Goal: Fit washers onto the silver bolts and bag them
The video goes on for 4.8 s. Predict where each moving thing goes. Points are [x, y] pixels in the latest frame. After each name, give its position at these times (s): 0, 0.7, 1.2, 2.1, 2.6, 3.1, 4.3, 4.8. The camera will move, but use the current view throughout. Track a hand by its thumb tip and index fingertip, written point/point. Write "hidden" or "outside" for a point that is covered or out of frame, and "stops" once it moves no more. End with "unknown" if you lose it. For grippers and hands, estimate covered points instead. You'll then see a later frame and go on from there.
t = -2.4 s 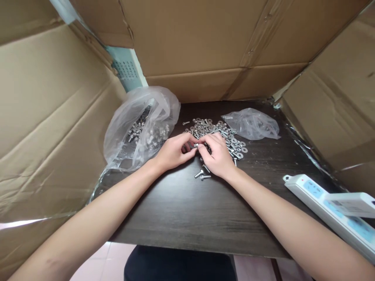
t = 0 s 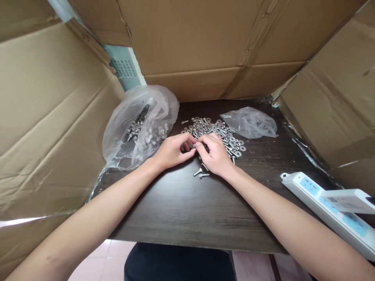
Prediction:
silver bolt with washer: [195, 146] [196, 145] [196, 145] [195, 141] [197, 143] [145, 108] hidden hidden
silver bolt: [197, 172] [197, 172] [197, 172] [197, 172] [197, 172] [197, 172] [202, 162] [194, 149]
left hand: [195, 150]/[196, 145] [195, 149]/[196, 145] [195, 148]/[196, 143] [196, 148]/[194, 143] [196, 149]/[193, 144] [152, 117]/[145, 117] [202, 166]/[203, 163] [194, 153]/[194, 148]

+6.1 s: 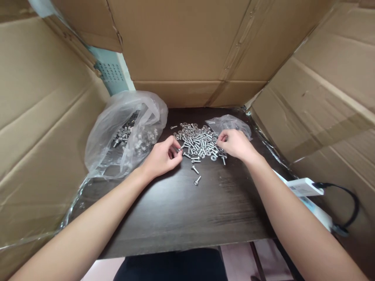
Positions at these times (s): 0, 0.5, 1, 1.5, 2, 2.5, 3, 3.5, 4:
silver bolt: [181, 148] [184, 147] [183, 146] [176, 140] [175, 141] [182, 144] [185, 147] [184, 146] [183, 149]
silver flat washer: [218, 143] [187, 144] [182, 147] [175, 141] [175, 142] [180, 145] [184, 147] [183, 147] [182, 150]
small silver washer: hidden hidden hidden hidden hidden [193, 148] [189, 146] [187, 146] [186, 149]
left hand: [182, 154]/[179, 151] [184, 152]/[184, 151] [182, 149]/[179, 148] [176, 142]/[174, 140] [175, 144]/[177, 129] [182, 148]/[182, 142] [184, 151]/[186, 146] [183, 150]/[186, 137] [181, 150]/[187, 147]
right hand: [219, 142]/[218, 144] [191, 144]/[185, 144] [195, 145]/[187, 139] [200, 148]/[196, 152] [196, 149]/[190, 149] [196, 150]/[193, 152] [192, 145]/[189, 146] [191, 147]/[186, 147] [188, 151]/[186, 151]

